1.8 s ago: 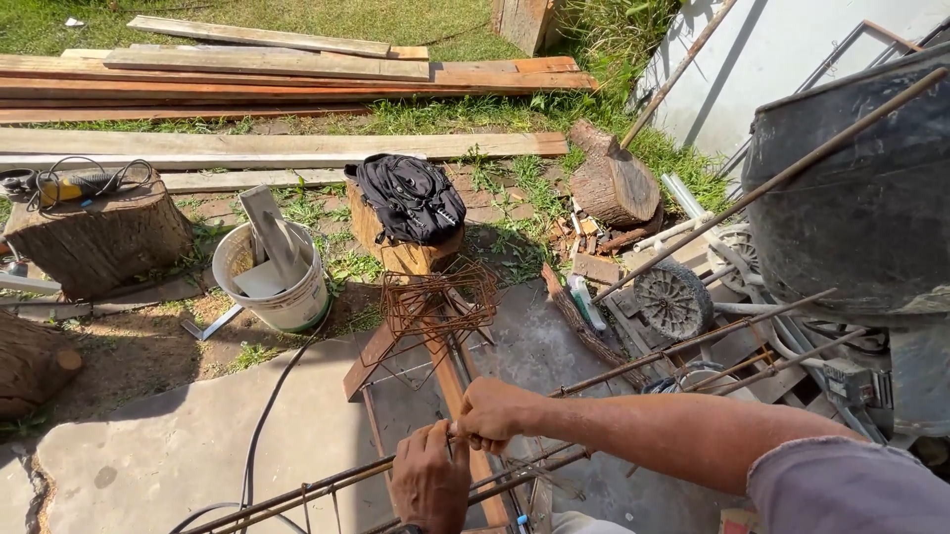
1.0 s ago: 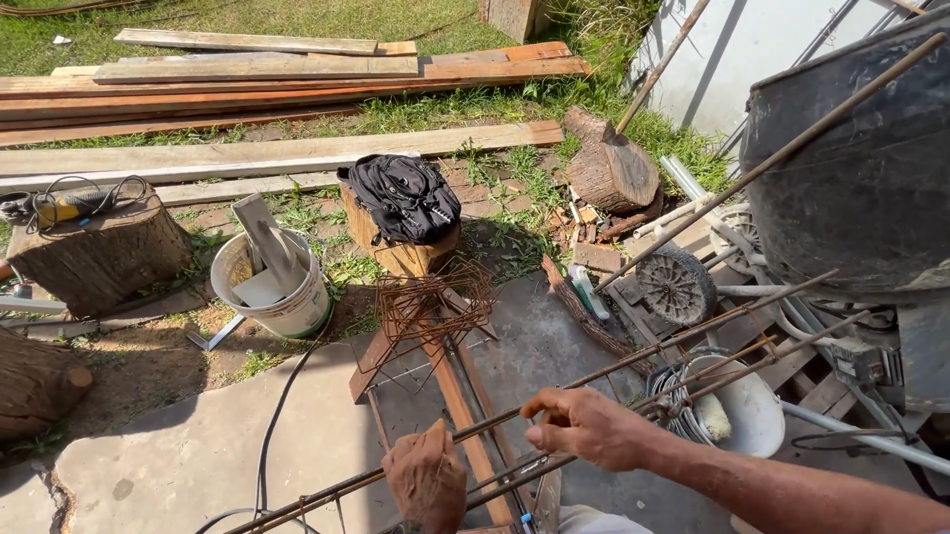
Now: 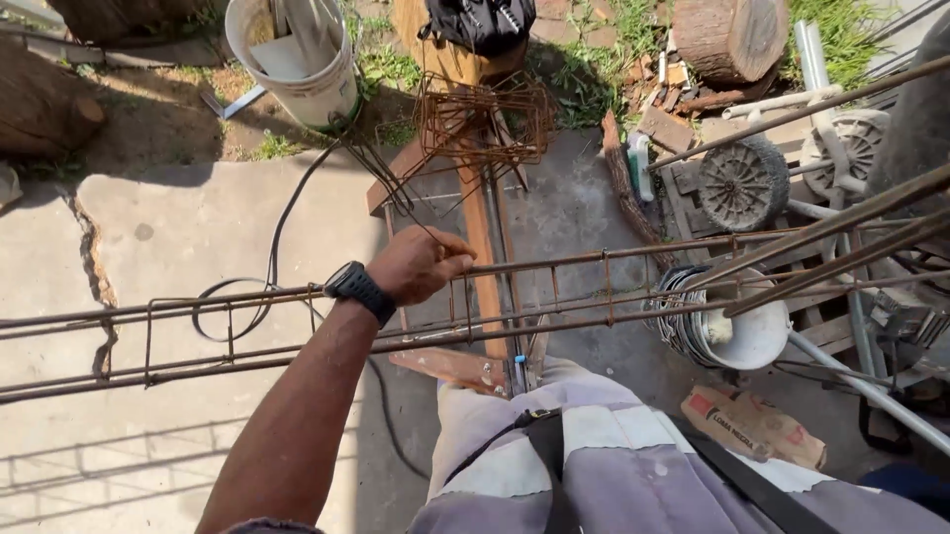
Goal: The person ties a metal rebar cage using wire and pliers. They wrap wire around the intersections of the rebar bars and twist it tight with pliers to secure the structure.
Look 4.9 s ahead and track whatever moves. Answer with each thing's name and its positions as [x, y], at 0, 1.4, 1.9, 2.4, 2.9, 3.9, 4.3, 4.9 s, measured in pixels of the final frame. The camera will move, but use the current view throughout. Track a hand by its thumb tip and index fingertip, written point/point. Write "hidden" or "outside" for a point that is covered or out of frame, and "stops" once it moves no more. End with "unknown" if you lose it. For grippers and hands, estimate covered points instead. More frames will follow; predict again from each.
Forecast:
long steel pliers: hidden [518, 177] [556, 188] [583, 206] [611, 187] [565, 154] [561, 158] [593, 182]
folded bundle of tie wire: [378, 175] [377, 169] [434, 154] [607, 179] [584, 186] hidden hidden [576, 186]
left hand: [473, 256]/[477, 253] [444, 242]/[467, 253] [471, 222]/[469, 198] [607, 225]/[551, 180] [589, 225]/[562, 209] [596, 192]/[568, 175] [605, 184]/[560, 191] [606, 210]/[575, 200]

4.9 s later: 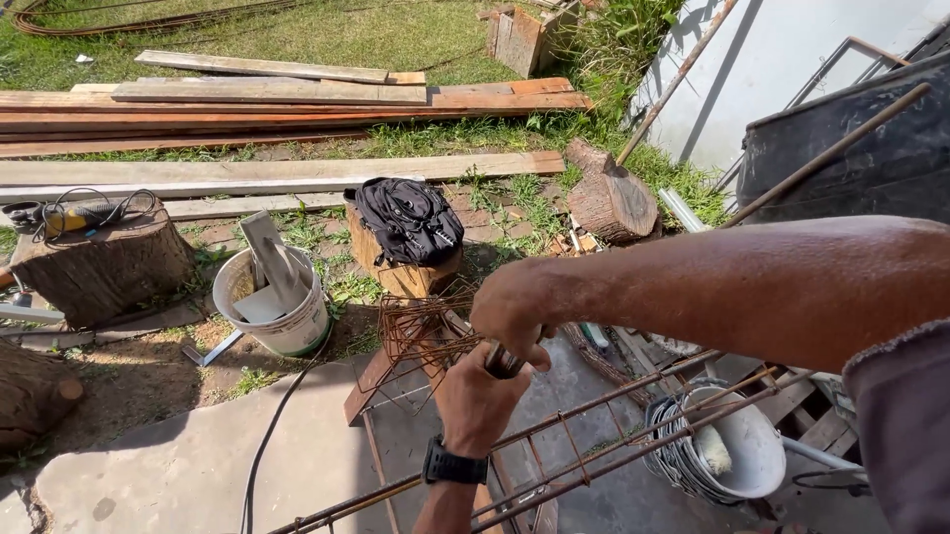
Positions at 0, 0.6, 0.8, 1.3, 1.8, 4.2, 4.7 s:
long steel pliers: [505, 357] [520, 411] [514, 443] [682, 406] [650, 463] [536, 490] [536, 490]
folded bundle of tie wire: [502, 360] [553, 480] outside hidden hidden [333, 508] outside
left hand: [530, 374]/[504, 372] [563, 456]/[542, 439] [550, 449]/[562, 452] outside outside unknown
right hand: [547, 361]/[532, 344] [602, 490]/[614, 464] [569, 479]/[608, 480] [658, 481]/[654, 407] [633, 455]/[629, 463] [394, 394]/[398, 397] [383, 441]/[386, 446]

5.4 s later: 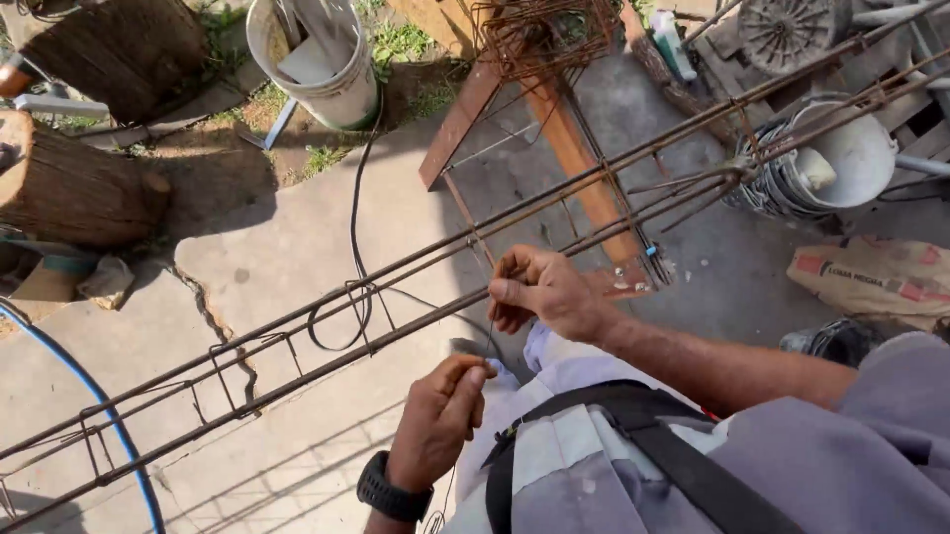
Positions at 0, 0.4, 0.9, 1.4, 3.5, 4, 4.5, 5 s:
folded bundle of tie wire: [442, 512] [459, 493] [501, 432] [519, 431] hidden hidden hidden hidden
left hand: [477, 371]/[492, 379] [456, 345]/[460, 334] [479, 260]/[480, 248] [476, 242]/[489, 248] unknown
right hand: [492, 285]/[497, 287] [482, 207]/[494, 206] [460, 225]/[472, 225] [459, 227]/[467, 225] [477, 238]/[487, 241] [503, 206]/[519, 206] [495, 240]/[486, 233] [484, 250]/[491, 248]

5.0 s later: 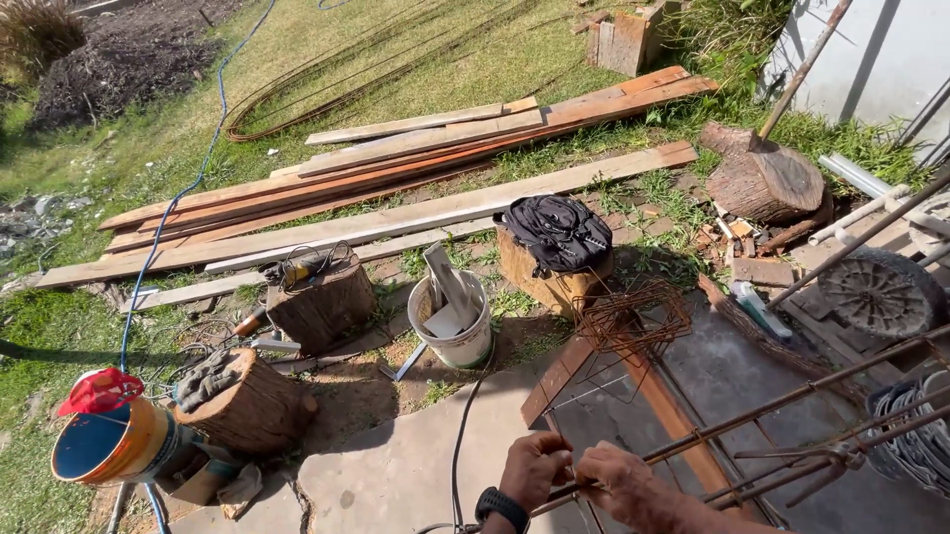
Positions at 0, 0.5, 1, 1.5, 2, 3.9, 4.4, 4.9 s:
long steel pliers: [787, 469] [787, 469] [787, 469] [787, 469] [787, 469] [860, 457] [751, 414] [683, 422]
left hand: [570, 456]/[572, 455] [582, 451]/[586, 443] [555, 420]/[560, 431] [569, 480]/[566, 468] [604, 489]/[577, 467] unknown
right hand: [579, 489]/[586, 488] [577, 475]/[582, 469] [572, 479]/[579, 467] [570, 462]/[585, 469] [598, 491]/[615, 506] [891, 460]/[887, 427] [729, 398]/[740, 434] [700, 456]/[671, 445]

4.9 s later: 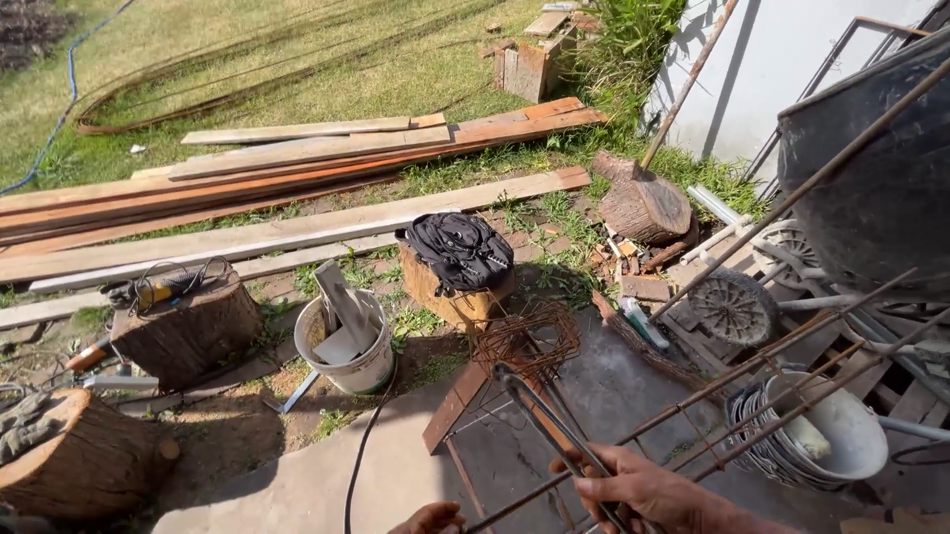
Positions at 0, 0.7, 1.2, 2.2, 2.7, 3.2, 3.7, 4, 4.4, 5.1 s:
long steel pliers: [564, 442] [499, 419] [424, 462] [399, 465] [442, 438] [496, 481] [509, 469] [510, 468] [496, 474] [495, 477]
folded bundle of tie wire: hidden outside outside outside outside [547, 522] [565, 491] [551, 477] [528, 465] hidden
left hand: [455, 527]/[456, 505] [438, 511]/[446, 493] [438, 507]/[451, 488] [434, 499]/[453, 485] [449, 503]/[459, 480] [525, 507]/[490, 454] [540, 479]/[504, 490] [542, 476]/[512, 485] [533, 480]/[520, 476] [536, 476]/[508, 447]
right hand: [578, 479]/[552, 468] [563, 386]/[505, 388] [479, 387]/[432, 408] [440, 384]/[430, 394] [476, 354]/[493, 362] [550, 412]/[590, 437] [618, 511]/[516, 454] [611, 532]/[514, 455] [531, 449]/[528, 449] [543, 440]/[554, 441]

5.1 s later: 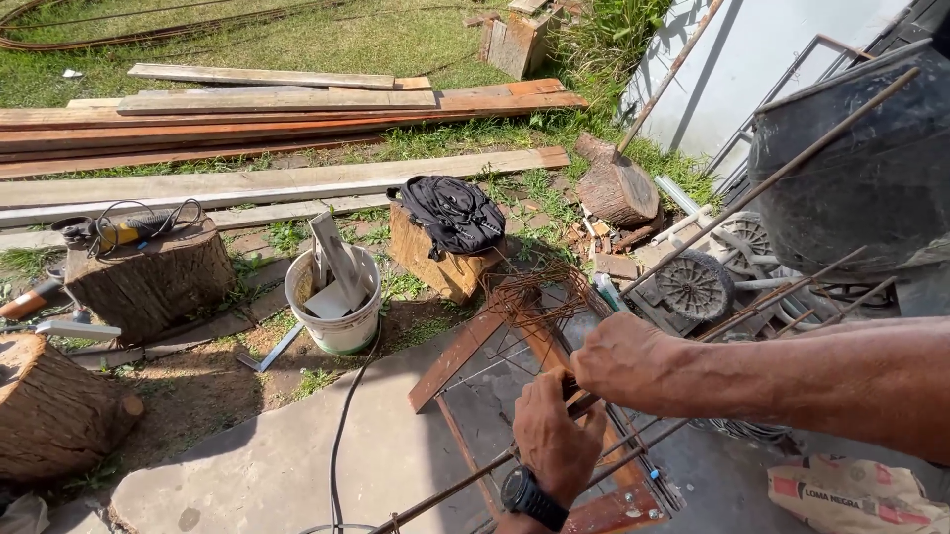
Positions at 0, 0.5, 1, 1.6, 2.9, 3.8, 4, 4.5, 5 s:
long steel pliers: [582, 395] [543, 387] [547, 367] [551, 364] [572, 416] [674, 527] [766, 484] [648, 466] [616, 522]
folded bundle of tie wire: hidden hidden [521, 434] hidden hidden [626, 482] outside outside outside
left hand: [593, 406]/[571, 379] [585, 376]/[555, 405] [589, 392]/[559, 402] [595, 358]/[572, 373] [610, 443]/[611, 442] outside outside outside outside
right hand: [602, 373]/[613, 373] [525, 359]/[547, 348] [547, 340]/[561, 336] [561, 354]/[579, 345] [636, 462]/[599, 467] outside/[664, 530] [776, 506]/[733, 480] [631, 448]/[628, 448] outside

